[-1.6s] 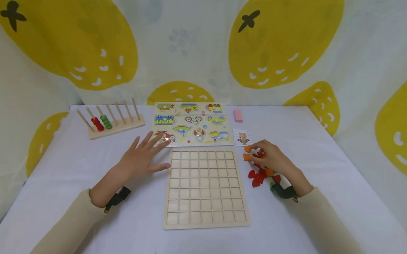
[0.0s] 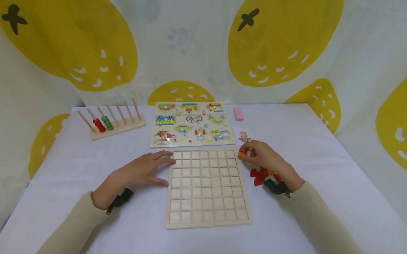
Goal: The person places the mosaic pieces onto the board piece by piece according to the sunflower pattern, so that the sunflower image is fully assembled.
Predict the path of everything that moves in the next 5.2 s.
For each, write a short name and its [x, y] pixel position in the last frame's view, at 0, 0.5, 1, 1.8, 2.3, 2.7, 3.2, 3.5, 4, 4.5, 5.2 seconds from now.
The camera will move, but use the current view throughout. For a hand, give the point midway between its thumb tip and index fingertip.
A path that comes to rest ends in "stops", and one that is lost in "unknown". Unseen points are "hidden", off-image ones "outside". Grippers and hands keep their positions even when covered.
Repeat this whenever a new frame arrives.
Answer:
orange square tile: [242, 155] [229, 158] [213, 164] [205, 162] stops
red triangle tile: [259, 163] [259, 163] [259, 163] [259, 163] [259, 163] hidden hidden hidden [258, 163] [255, 161] [244, 157]
right hand: [245, 157] [233, 158] [216, 166] [210, 165] [213, 165] [224, 163] [244, 159] [253, 161] [260, 165] [258, 164] [249, 161]

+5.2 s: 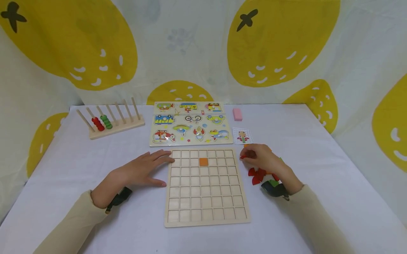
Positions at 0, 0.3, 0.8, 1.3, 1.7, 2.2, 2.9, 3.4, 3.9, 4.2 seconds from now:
red triangle tile: [243, 157] [233, 156] [219, 158] [213, 162] stops
right hand: [247, 160] [238, 159] [224, 159] [218, 162] [218, 163] [215, 162] [215, 163] [221, 162] [215, 163] [215, 163]

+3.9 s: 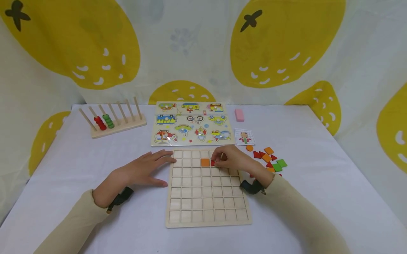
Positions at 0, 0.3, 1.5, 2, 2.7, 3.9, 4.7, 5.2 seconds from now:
red triangle tile: [261, 154] [261, 154] hidden [263, 154] [259, 153] [222, 151] [198, 161] [197, 162]
right hand: [217, 164] [217, 164] [259, 155] [265, 155] [263, 154] [225, 154] [200, 163] [200, 164]

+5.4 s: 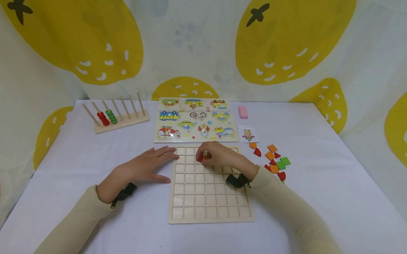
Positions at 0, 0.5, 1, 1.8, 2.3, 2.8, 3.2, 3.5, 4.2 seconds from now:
orange round tile: [253, 145] [253, 145] [253, 146] [253, 146] [252, 146] [251, 147] [251, 148] [250, 150] [233, 158]
right hand: [203, 162] [214, 160] [234, 157] [256, 147] [256, 148] [255, 147] [254, 149] [254, 151] [236, 160]

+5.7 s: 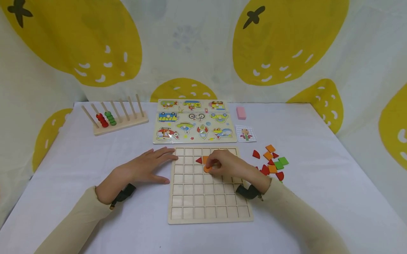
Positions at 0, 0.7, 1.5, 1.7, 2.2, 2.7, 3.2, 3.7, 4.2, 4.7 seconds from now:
orange square tile: [272, 169] hidden hidden [272, 169] [270, 167] [261, 163] [245, 164] [230, 168] [220, 169] [218, 169]
right hand: [212, 171] [234, 163] [268, 169] [272, 171] [270, 170] [263, 164] [246, 166] [231, 171] [223, 171] [220, 172]

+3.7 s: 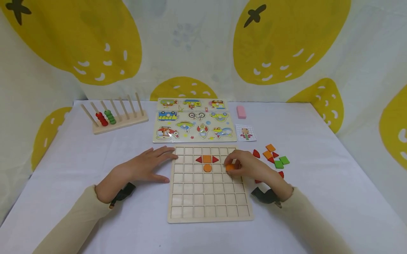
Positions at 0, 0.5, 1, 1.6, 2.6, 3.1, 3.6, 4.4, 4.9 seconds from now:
orange square tile: [230, 168] [220, 168] stops
right hand: [231, 170] [223, 171] [220, 171] [227, 167] [264, 147] [273, 147] [273, 148] stops

